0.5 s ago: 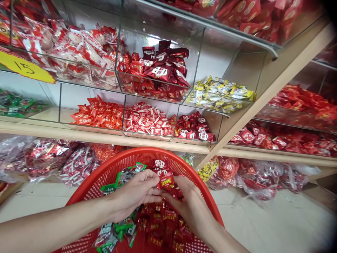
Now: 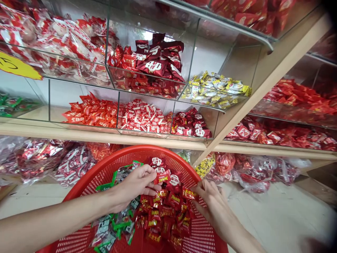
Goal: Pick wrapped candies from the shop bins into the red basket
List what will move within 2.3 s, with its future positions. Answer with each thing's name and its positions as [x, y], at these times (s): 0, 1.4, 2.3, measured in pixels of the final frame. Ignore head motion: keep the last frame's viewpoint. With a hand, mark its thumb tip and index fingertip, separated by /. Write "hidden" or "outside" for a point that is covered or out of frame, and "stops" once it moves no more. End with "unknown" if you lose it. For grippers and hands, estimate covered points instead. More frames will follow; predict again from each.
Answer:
red candy with yellow lettering: [190, 194] [188, 205] hidden
left hand: [160, 173]/[156, 178] [182, 207]/[182, 211] [145, 172]/[146, 174]
right hand: [197, 199]/[191, 194] [197, 208]/[195, 202] [181, 216]/[183, 219]

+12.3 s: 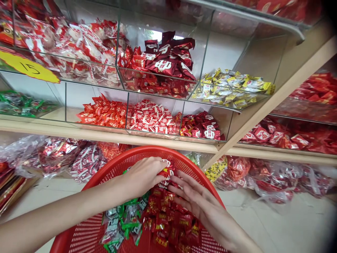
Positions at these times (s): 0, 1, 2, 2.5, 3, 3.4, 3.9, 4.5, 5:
left hand: [163, 177]/[168, 168] [149, 220]/[154, 219] [147, 212]/[152, 200] [147, 220]/[157, 205] unknown
right hand: [189, 186]/[180, 173] [241, 213]/[240, 205] [242, 216]/[242, 209] [240, 217]/[241, 210] [233, 171]/[233, 171] [187, 129]/[186, 121] [183, 135]/[182, 127] [184, 134]/[182, 129] [182, 133]/[186, 131]

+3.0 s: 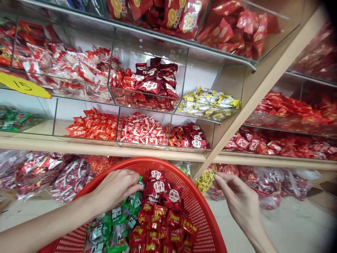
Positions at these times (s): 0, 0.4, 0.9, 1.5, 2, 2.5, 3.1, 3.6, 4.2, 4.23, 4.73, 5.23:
right hand: [216, 178]/[217, 178] [176, 140]/[175, 132] [173, 145]/[172, 138] [174, 145]/[173, 139] [172, 143]/[176, 141] [172, 134]/[176, 134] [170, 146]/[173, 139] [172, 147]/[172, 140] [175, 143]/[179, 135] [175, 144]/[179, 136] [173, 146]/[176, 139] [177, 139]/[186, 139]

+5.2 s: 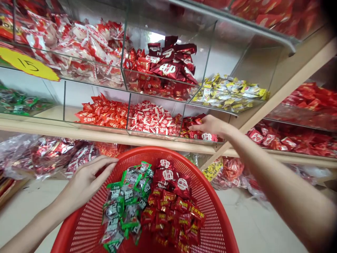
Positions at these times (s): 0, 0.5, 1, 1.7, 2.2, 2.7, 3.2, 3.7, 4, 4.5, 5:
red candy with yellow lettering: hidden hidden hidden hidden hidden hidden hidden [172, 179] [178, 186] hidden hidden
left hand: [113, 169]/[118, 163] [111, 171]/[116, 166] [110, 173]/[115, 166] [110, 172]/[115, 167] [111, 171]/[116, 166] [143, 183]/[150, 175] [137, 182]/[144, 174] [130, 180]/[135, 172] [122, 179]/[129, 170] [120, 181]/[125, 170] [113, 176]/[118, 166]
right hand: [189, 129]/[198, 130] [172, 222]/[177, 217] [166, 239]/[163, 236] [150, 211]/[152, 208] [159, 191]/[166, 185] [153, 204]/[159, 196] [151, 204]/[156, 196] [162, 183]/[168, 190] [173, 175]/[169, 190] [162, 199]/[164, 195] [160, 201]/[164, 193]

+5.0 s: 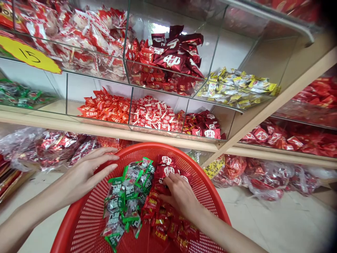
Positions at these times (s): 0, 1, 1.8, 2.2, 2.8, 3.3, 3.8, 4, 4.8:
red candy with yellow lettering: hidden hidden hidden hidden [184, 121] [197, 138] [178, 171] [176, 175] [177, 187]
left hand: [115, 169]/[120, 160] [108, 168]/[111, 151] [109, 169]/[110, 153] [109, 169]/[111, 153] [109, 168]/[112, 153] [120, 158]/[125, 144] [174, 182]/[176, 178] [173, 185]/[171, 182] [172, 195]/[171, 198]
right hand: [162, 196]/[165, 188] [190, 132]/[192, 133] [183, 128]/[180, 124] [182, 125]/[181, 121] [184, 121]/[181, 120] [196, 137]/[193, 134] [181, 167]/[176, 163] [180, 168]/[175, 168] [177, 174]/[175, 176]

